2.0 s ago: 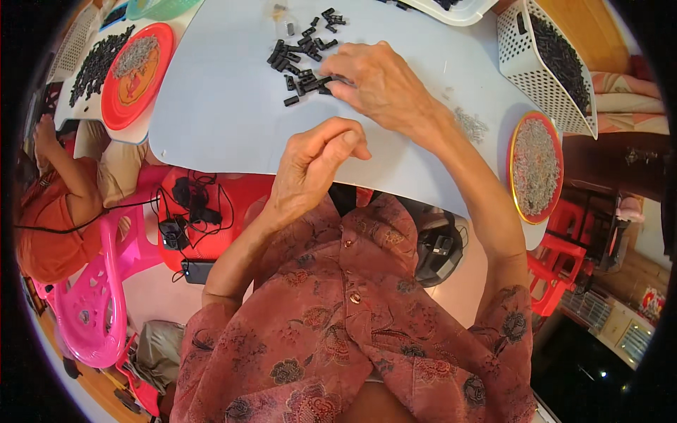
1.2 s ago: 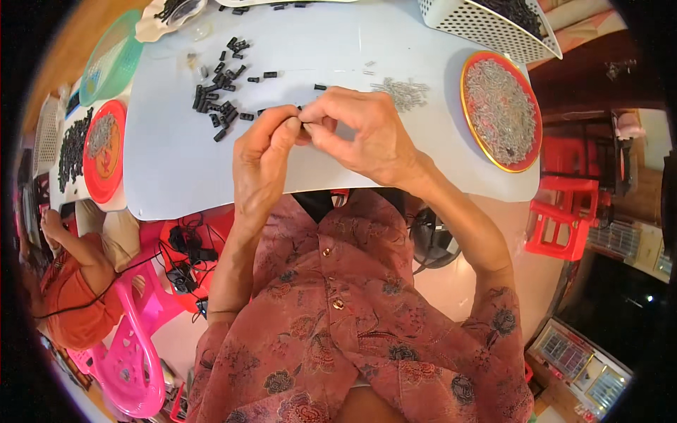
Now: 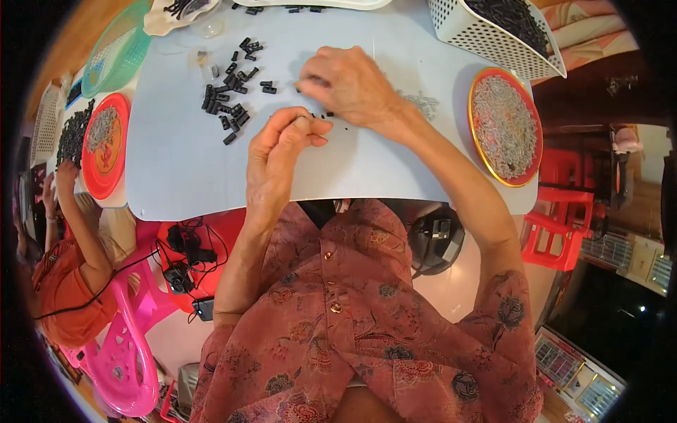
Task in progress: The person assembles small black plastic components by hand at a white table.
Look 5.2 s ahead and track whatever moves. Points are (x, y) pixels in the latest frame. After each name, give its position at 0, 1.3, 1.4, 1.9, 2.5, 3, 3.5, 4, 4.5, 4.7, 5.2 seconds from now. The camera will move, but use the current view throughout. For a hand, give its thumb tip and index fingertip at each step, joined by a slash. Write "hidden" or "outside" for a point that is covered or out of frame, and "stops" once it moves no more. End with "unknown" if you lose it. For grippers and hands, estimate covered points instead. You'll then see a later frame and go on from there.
black plastic cylindrical housing: hidden (333, 125) (334, 126) (325, 135) (325, 128) (334, 126) (335, 131) (335, 122) (334, 126) (330, 117) (372, 102)
small black plastic insert: (333, 96) (333, 96) (333, 96) (333, 96) (335, 107) (331, 116) (336, 125) (337, 113) (334, 118) hidden hidden
left hand: (301, 123)/(314, 117) (337, 133)/(342, 128) (338, 132)/(342, 132) (329, 143)/(333, 136) (329, 135)/(337, 132) (336, 134)/(346, 135) (333, 137)/(348, 145) (330, 127)/(344, 132) (320, 120)/(344, 133) (310, 114)/(330, 119) (305, 127)/(332, 132)
right hand: (310, 83)/(323, 83) (347, 118)/(332, 117) (350, 117)/(334, 116) (359, 87)/(350, 78) (343, 107)/(334, 99) (341, 115)/(332, 113) (346, 117)/(335, 116) (351, 134)/(337, 108) (337, 138)/(332, 110) (327, 130)/(328, 105) (367, 109)/(378, 83)

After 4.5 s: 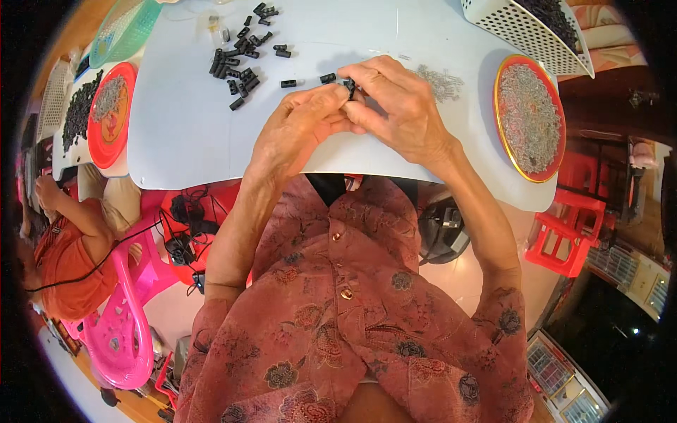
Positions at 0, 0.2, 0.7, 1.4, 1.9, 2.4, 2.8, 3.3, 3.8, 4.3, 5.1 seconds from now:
black plastic cylindrical housing: (350, 91) (346, 82) (389, 69) hidden hidden hidden hidden hidden hidden hidden hidden
black plastic cylindrical housing: (328, 78) (328, 78) (328, 78) (327, 76) (340, 86) (345, 122) (347, 102) (344, 96) (329, 106) (312, 109) (359, 99)
small black plastic insert: (327, 85) (327, 85) (327, 85) (327, 85) (327, 85) (327, 85) (327, 85) (327, 85) (327, 85) (333, 79) (364, 93)
left hand: (335, 85)/(360, 102) (325, 78)/(346, 86) (318, 92)/(348, 100) (332, 126)/(339, 134) (324, 107)/(326, 94) (343, 128)/(343, 117) (342, 108)/(348, 111) (340, 106)/(353, 108) (330, 115)/(341, 116) (313, 117)/(327, 117) (347, 104)/(367, 119)
right hand: (352, 106)/(349, 76) (342, 96)/(345, 70) (387, 78)/(401, 50) (343, 80)/(334, 70) (353, 94)/(348, 80) (384, 104)/(384, 91) (408, 57)/(409, 56) (368, 83)/(363, 76) (357, 78)/(354, 77) (335, 83)/(330, 76) (370, 88)/(360, 78)

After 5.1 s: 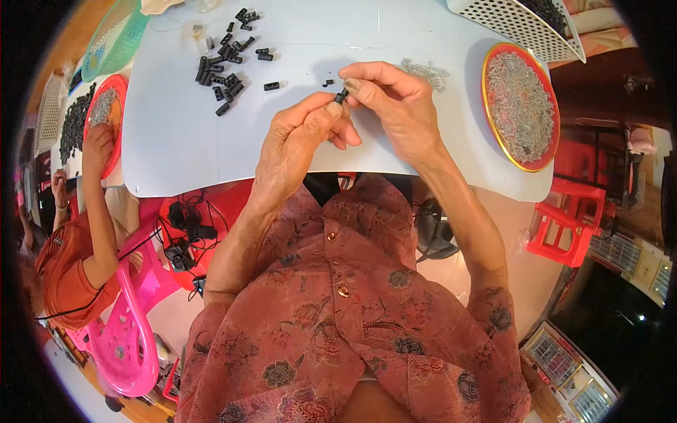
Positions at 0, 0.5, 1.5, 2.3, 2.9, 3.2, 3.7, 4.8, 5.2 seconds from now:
black plastic cylindrical housing: (264, 57) (264, 57) (264, 57) (264, 57) (264, 57) (264, 57) (291, 66) (322, 89) (321, 91)
small black plastic insert: (345, 92) (348, 92) (334, 81) hidden hidden hidden hidden hidden hidden
left hand: (330, 104)/(351, 118) (333, 101)/(354, 119) (315, 94)/(338, 103) (327, 96)/(345, 105) (289, 104)/(313, 125) (291, 111)/(311, 126) (289, 102)/(306, 100) (316, 100)/(329, 91) (316, 99)/(334, 92)
right hand: (352, 87)/(342, 77) (357, 87)/(347, 78) (340, 111)/(337, 69) (335, 115)/(339, 89) outside (285, 63)/(282, 56) (308, 81)/(316, 71) (370, 67)/(374, 66) (331, 74)/(327, 76)

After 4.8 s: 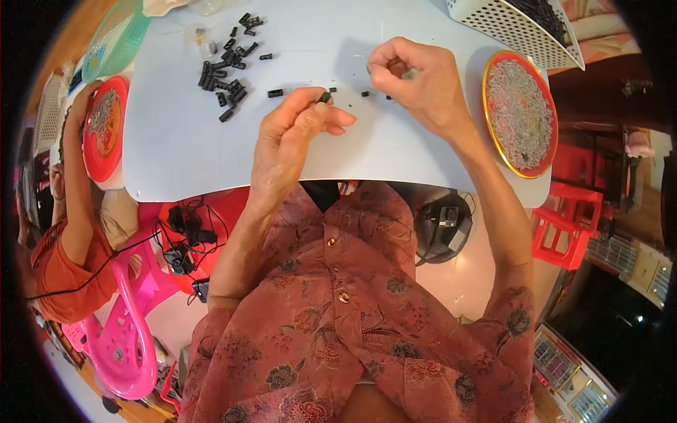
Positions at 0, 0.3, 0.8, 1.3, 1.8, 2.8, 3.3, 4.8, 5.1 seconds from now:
black plastic cylindrical housing: (325, 97) (325, 100) (322, 98) (329, 111) (325, 108) (311, 115) (308, 117) (327, 112) (330, 111)
left hand: (319, 108)/(331, 100) (319, 107)/(336, 100) (318, 107)/(340, 103) (331, 118)/(341, 110) (333, 115)/(335, 104) (318, 126)/(323, 115) (310, 125)/(321, 117) (328, 121)/(337, 120) (329, 121)/(339, 119)
right hand: (373, 76)/(376, 75) (334, 83)/(330, 85) (333, 83)/(330, 85) (339, 91)/(335, 91) (344, 92)/(342, 92) (397, 56)/(398, 47) (362, 79)/(363, 73) (340, 96)/(333, 90) (341, 99)/(336, 93)

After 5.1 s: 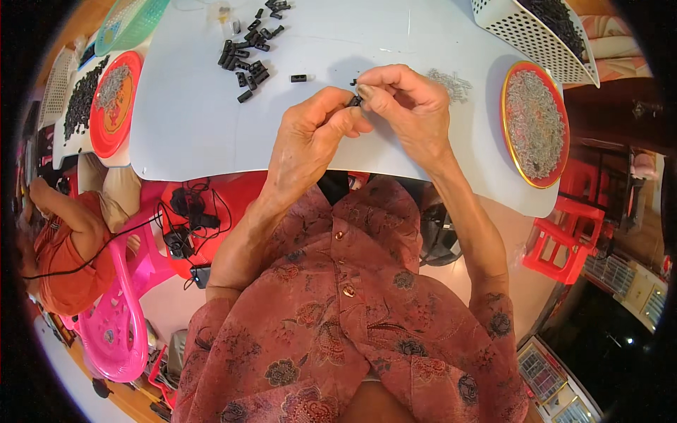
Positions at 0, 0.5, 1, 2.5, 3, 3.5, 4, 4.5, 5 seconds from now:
black plastic cylindrical housing: (298, 78) (298, 78) (298, 78) (298, 78) (298, 78) (298, 78) (298, 78) (318, 78) (338, 78)
left hand: (351, 112)/(361, 111) (354, 112)/(359, 114) (350, 111)/(359, 111) (346, 99)/(359, 111) (332, 90)/(350, 106) (351, 104)/(358, 115) (357, 118)/(363, 119) (291, 83)/(305, 63) (331, 84)/(338, 67)
right hand: (366, 90)/(361, 84) (367, 92)/(368, 88) (368, 96)/(372, 92) (357, 111)/(351, 75) (343, 116)/(352, 84) (520, 24)/(527, 7) (416, 71)/(420, 71) (363, 98)/(360, 92) (361, 99)/(358, 93)

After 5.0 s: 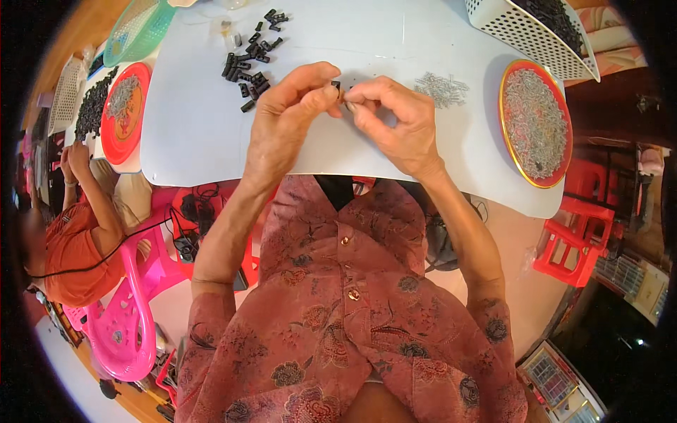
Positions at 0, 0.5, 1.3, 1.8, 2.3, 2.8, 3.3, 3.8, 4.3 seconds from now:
black plastic cylindrical housing: (335, 86) (340, 87) (347, 87) (348, 90) (352, 99) (352, 99) (294, 103) (300, 110) (265, 93)
left hand: (328, 93)/(335, 76) (342, 99)/(345, 82) (346, 96)/(349, 78) (343, 103)/(347, 74) (347, 107)/(345, 60) (347, 114)/(348, 88) (293, 114)/(306, 112) (290, 119)/(308, 115) (265, 104)/(278, 101)
right hand: (358, 106)/(355, 100) (370, 97)/(366, 87) (368, 96)/(365, 87) (371, 95)/(362, 83) (365, 99)/(362, 90) (359, 101)/(361, 95) (281, 71)/(276, 66) (270, 83)/(257, 76) (269, 62)/(260, 57)

